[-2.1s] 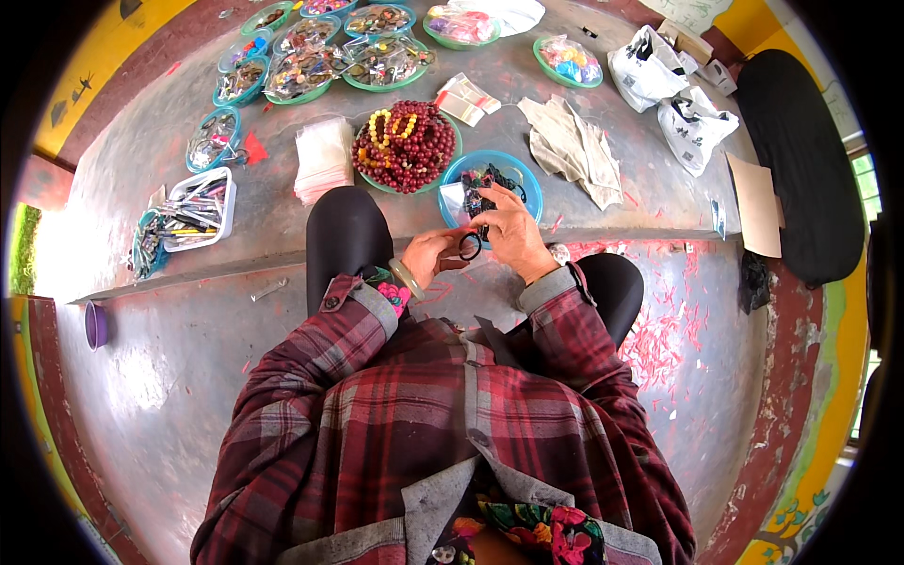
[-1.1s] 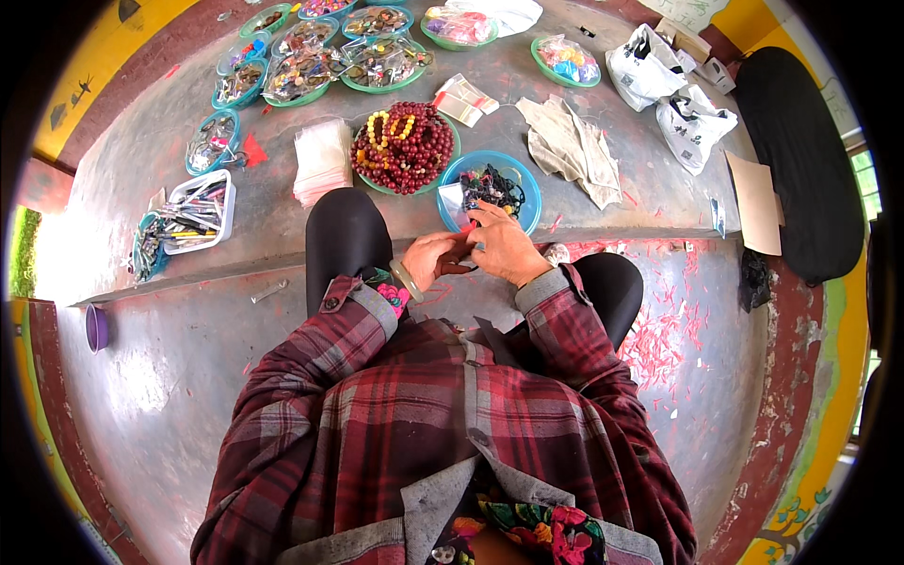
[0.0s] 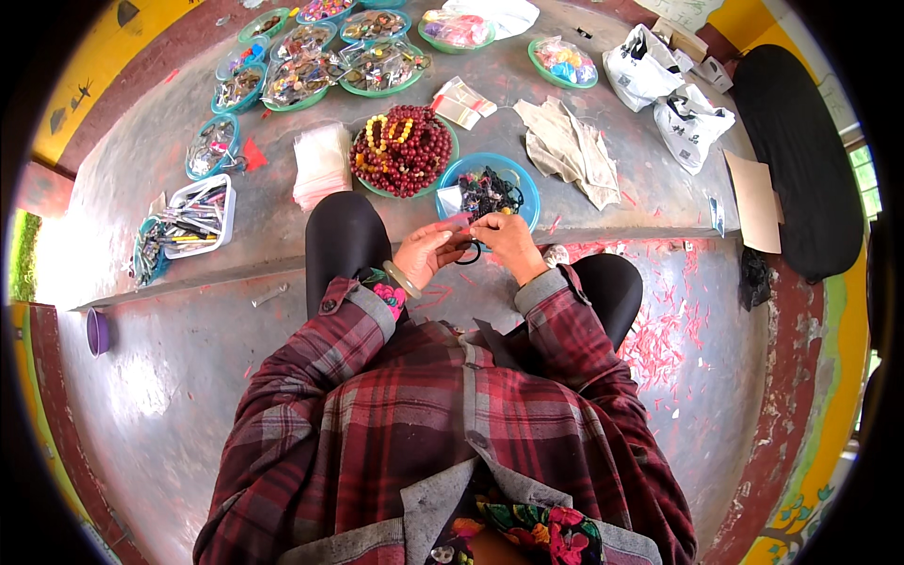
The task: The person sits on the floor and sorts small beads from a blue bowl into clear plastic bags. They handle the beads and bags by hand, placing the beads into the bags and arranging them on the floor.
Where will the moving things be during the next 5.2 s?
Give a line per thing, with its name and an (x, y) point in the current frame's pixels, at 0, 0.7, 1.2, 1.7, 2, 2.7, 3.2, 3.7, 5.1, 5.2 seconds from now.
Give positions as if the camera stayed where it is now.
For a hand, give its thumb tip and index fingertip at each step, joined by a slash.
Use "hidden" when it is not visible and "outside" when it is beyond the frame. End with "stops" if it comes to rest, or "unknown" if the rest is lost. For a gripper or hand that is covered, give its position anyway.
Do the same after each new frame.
left hand: (443, 230)/(458, 227) (442, 229)/(451, 228) (441, 228)/(452, 228) (446, 232)/(458, 232) (452, 240)/(463, 239) (455, 252)/(461, 241) stops

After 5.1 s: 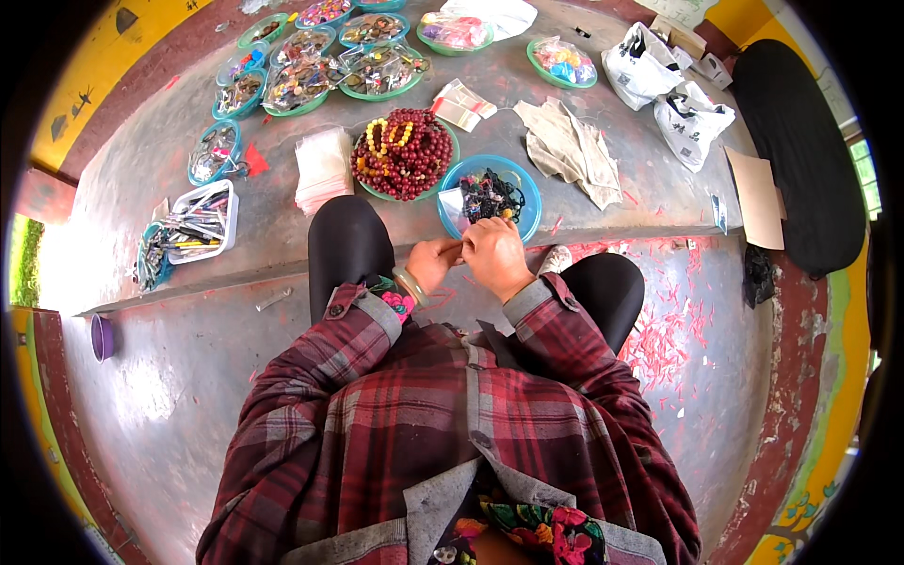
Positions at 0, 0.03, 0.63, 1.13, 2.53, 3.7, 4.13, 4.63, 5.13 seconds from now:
right hand: (469, 242)/(472, 242) (470, 240)/(473, 241) (469, 244)/(470, 243) (467, 247)/(470, 242) (667, 333)/(666, 330) (642, 362)/(639, 361) (660, 359)/(646, 349) (669, 359)/(657, 350) (672, 306)/(666, 299)

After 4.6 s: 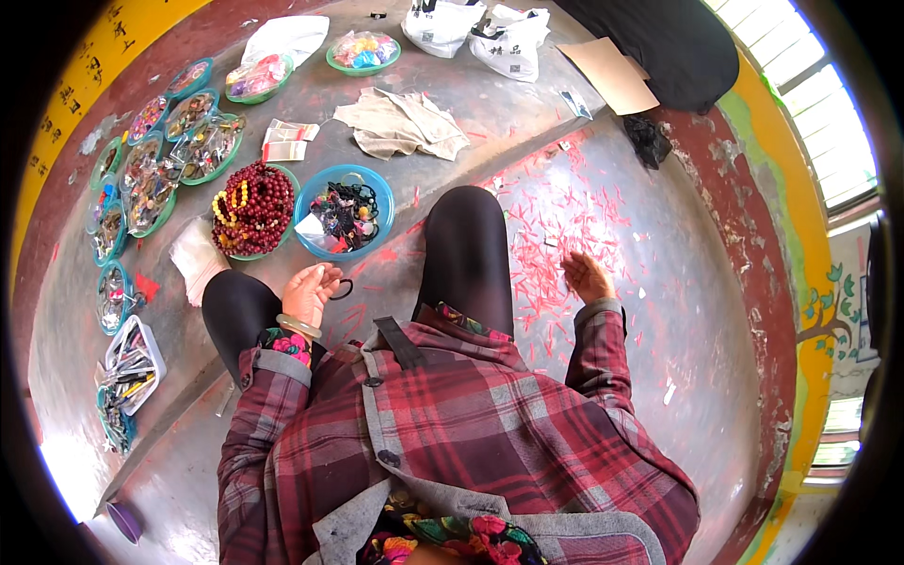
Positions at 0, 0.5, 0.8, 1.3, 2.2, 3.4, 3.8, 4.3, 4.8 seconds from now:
small clear plastic bag: (329, 277) (333, 271) (329, 267) (344, 263) (343, 271) (342, 267) (342, 268) (339, 264) (345, 271)
left hand: (317, 267)/(326, 267) (318, 265)/(330, 261) (310, 264)/(322, 260) (322, 266)/(333, 259) (323, 267)/(339, 263) (328, 264)/(339, 265) (325, 263)/(337, 266) (322, 262)/(335, 266) (331, 266)/(344, 271)
right hand: (589, 254)/(574, 253) (552, 206)/(544, 203) (364, 242)/(361, 227) (349, 260)/(349, 259) (351, 261)/(342, 258) (347, 263)/(348, 261) (348, 259)/(350, 262) (345, 252)/(348, 257) (349, 263)/(353, 264)

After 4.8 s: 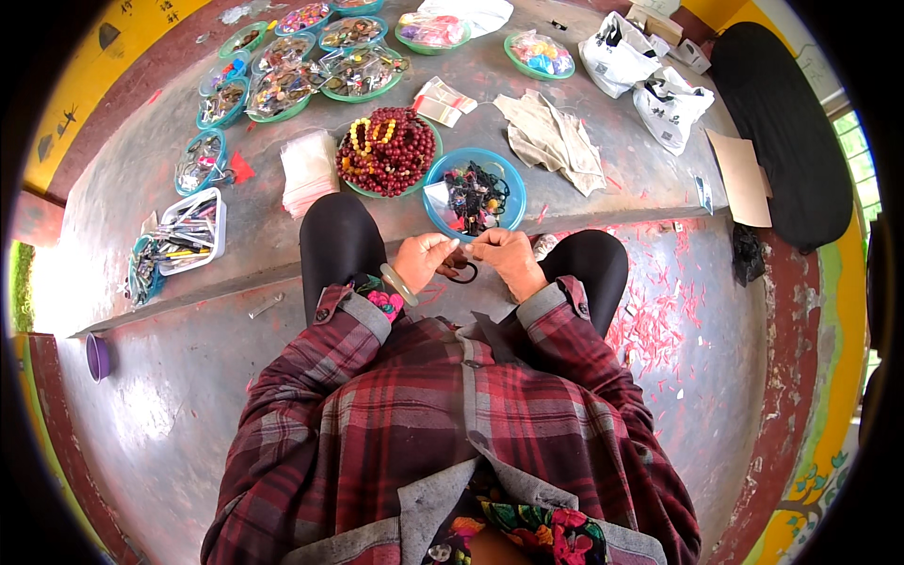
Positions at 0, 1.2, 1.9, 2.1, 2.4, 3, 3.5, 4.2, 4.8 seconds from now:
black hair tie with gold charm: (462, 270) (459, 269) (465, 258) (468, 262) (467, 250) (466, 242) (451, 231) (471, 257) (470, 247)
left hand: (453, 242)/(460, 251) (450, 238)/(457, 248) (455, 254)/(460, 254) (456, 256)/(461, 257) (445, 236)/(456, 242) (454, 242)/(463, 247) (435, 227)/(444, 232) (451, 242)/(460, 248) (452, 244)/(460, 247)
right hand: (470, 247)/(471, 249) (474, 241)/(472, 245) (484, 235)/(480, 236) (486, 237)/(480, 241) (494, 227)/(486, 233) (497, 223)/(487, 227) (486, 234)/(480, 239) (481, 234)/(476, 238) (491, 229)/(482, 234)

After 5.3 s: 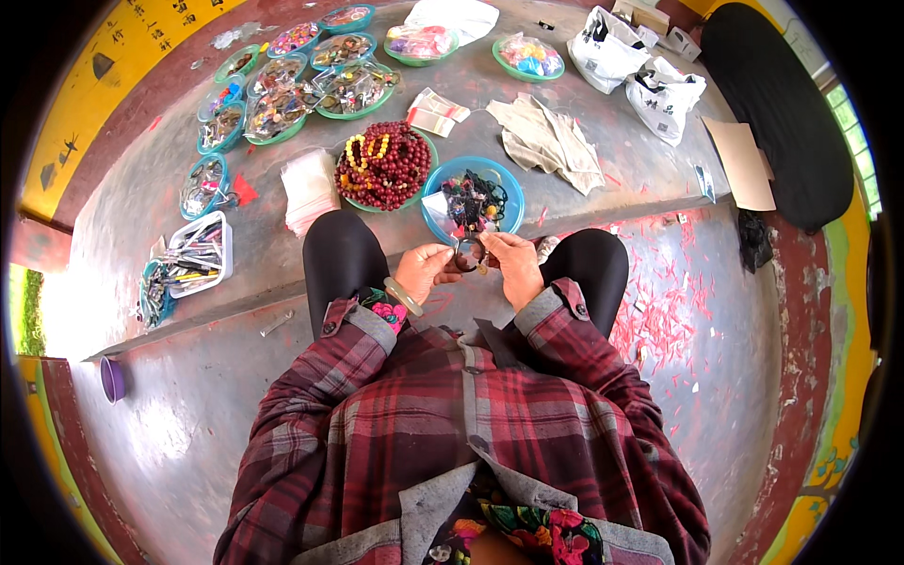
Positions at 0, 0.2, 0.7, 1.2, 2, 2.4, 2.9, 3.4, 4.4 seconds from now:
black hair tie with gold charm: (469, 254) (465, 256) (466, 255) (472, 255) (477, 259) (473, 257) (475, 257) (417, 194) hidden
small clear plastic bag: (469, 256) (465, 257) (466, 256) (471, 258) (474, 263) (472, 262) (474, 259) (414, 195) hidden
left hand: (447, 250)/(459, 252) (446, 250)/(455, 251) (446, 250)/(453, 252) (450, 253)/(456, 255) (457, 259)/(459, 265) (462, 264)/(466, 271) (461, 264)/(465, 269) (402, 207)/(406, 208) (343, 116)/(354, 118)
right hand: (487, 235)/(479, 240) (481, 240)/(475, 244) (484, 238)/(476, 248) (487, 235)/(480, 239) (485, 238)/(480, 239) (486, 237)/(480, 240) (489, 238)/(481, 246) (482, 236)/(470, 244) (448, 252)/(438, 266)

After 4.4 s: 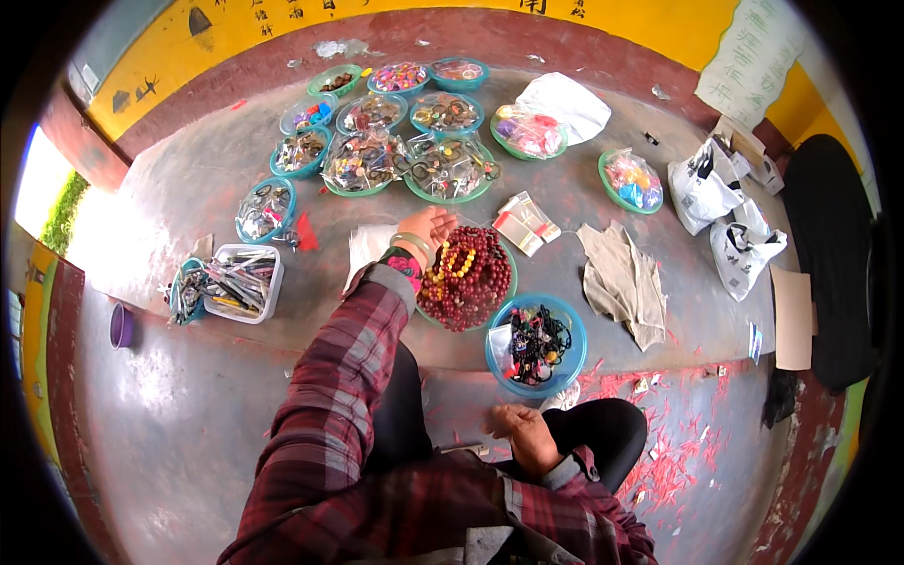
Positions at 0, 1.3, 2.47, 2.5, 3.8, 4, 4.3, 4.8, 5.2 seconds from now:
small clear plastic bag with red strip: (499, 346) (497, 337) (496, 338) (499, 342) (514, 355) (526, 358) (545, 365) (538, 358) (523, 323)
left hand: (432, 206)/(443, 213) (493, 343)/(474, 338) (480, 337)/(478, 331) (482, 338)/(479, 330) (499, 338)/(502, 338) (512, 345)/(518, 343) (530, 373)/(538, 370) (513, 341)/(519, 341) (491, 324)/(495, 324)
right hand: (500, 411)/(486, 417) (480, 438)/(481, 439) (482, 434)/(485, 434) (482, 434)/(485, 434) (487, 428)/(489, 427) (523, 399)/(518, 393) (558, 388)/(553, 379) (553, 367)/(544, 372) (555, 304)/(551, 308)

